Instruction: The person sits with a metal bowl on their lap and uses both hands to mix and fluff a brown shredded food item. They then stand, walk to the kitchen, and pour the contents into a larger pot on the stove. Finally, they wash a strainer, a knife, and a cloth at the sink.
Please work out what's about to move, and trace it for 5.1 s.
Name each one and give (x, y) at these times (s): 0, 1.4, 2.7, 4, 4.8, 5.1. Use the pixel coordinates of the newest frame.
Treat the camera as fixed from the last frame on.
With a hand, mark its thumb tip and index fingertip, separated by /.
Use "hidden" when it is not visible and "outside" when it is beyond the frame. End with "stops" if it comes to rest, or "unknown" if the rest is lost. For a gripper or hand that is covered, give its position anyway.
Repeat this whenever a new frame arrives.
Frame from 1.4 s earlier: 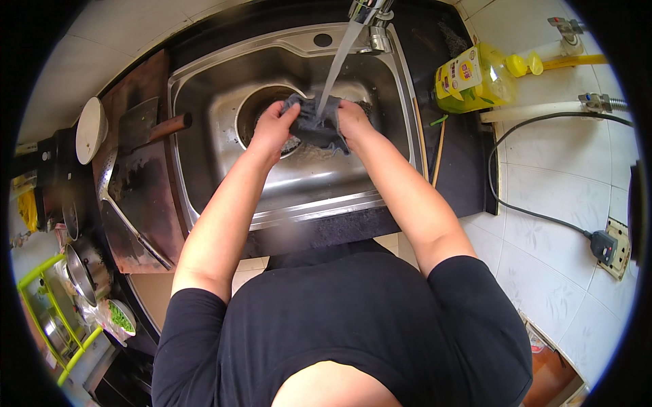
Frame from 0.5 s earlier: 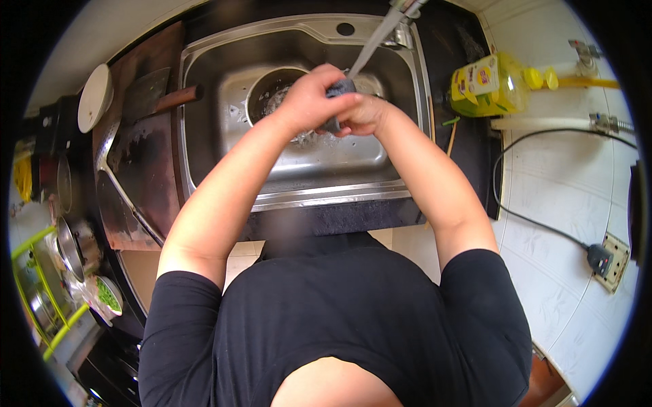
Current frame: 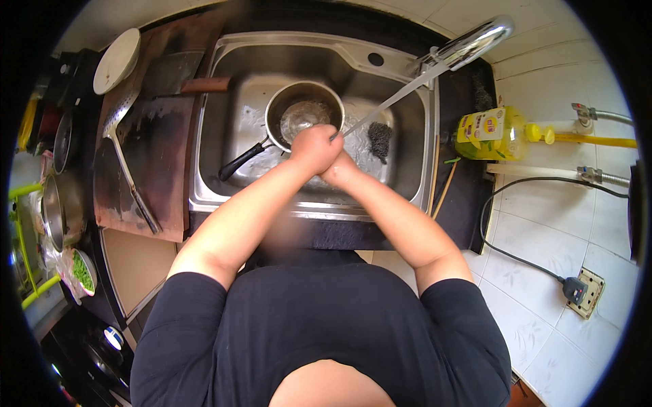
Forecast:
cleaver with wooden handle: (177, 77) (178, 81) (331, 116) (304, 111) (351, 146) (335, 151)
steel wool scourer: (379, 140) (369, 147) (331, 117) (332, 144) (299, 136) (314, 132)
left hand: (343, 136)/(331, 140) (209, 83)/(216, 85) (302, 185)/(300, 176) (269, 168)/(275, 170) (280, 188)/(284, 173) (275, 190)/(280, 174)
right hand: (306, 161)/(309, 151) (371, 157)/(368, 140) (346, 133)/(336, 121) (347, 165)/(339, 154) (319, 148)/(311, 134) (324, 146)/(315, 134)

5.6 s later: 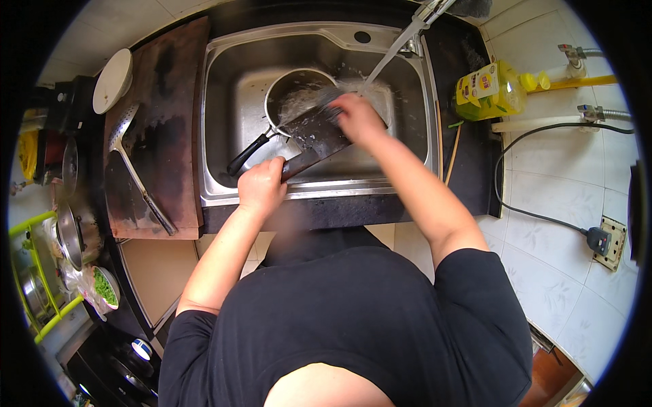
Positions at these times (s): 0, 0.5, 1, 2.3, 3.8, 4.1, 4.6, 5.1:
cleaver with wooden handle: (321, 132) (322, 130) (334, 124) (314, 119) (296, 92) (303, 92) (203, 97) (198, 124)
steel wool scourer: (330, 101) (343, 102) (305, 117) (302, 114) (366, 119) (327, 107) (382, 152) (382, 152)
left hand: (278, 179)/(281, 161) (279, 175)/(279, 161) (279, 173)/(280, 156) (266, 170)/(270, 153) (253, 156)/(269, 142) (260, 155)/(275, 142) (218, 184)/(203, 160) (212, 216)/(195, 188)
right hand: (343, 116)/(334, 105) (346, 112)/(341, 103) (325, 124)/(310, 117) (324, 136)/(307, 121) (379, 129)/(367, 120) (351, 123)/(338, 112) (264, 151)/(266, 158) (324, 128)/(320, 132)

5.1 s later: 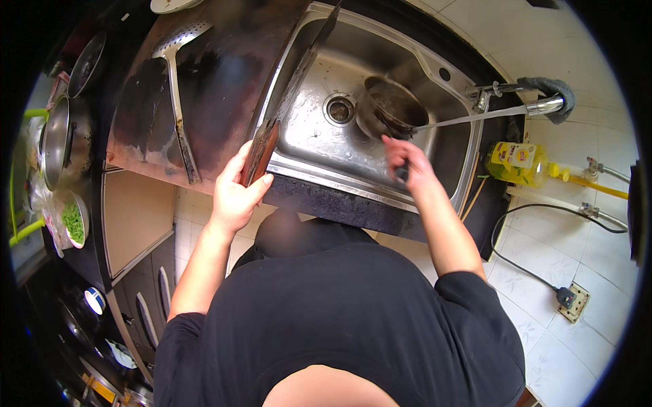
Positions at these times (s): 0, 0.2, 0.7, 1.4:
cleaver with wooden handle: (298, 76) (302, 73) (312, 72) (294, 78)
metal saucepan with black handle: (392, 109) (417, 131) (419, 139) (414, 80)
left hand: (270, 179)/(256, 140) (271, 172)/(263, 133) (281, 161)/(272, 129) (270, 169)/(259, 134)
right hand: (392, 138)/(387, 140) (429, 166)/(426, 168) (440, 174)/(432, 174) (399, 160)/(405, 157)

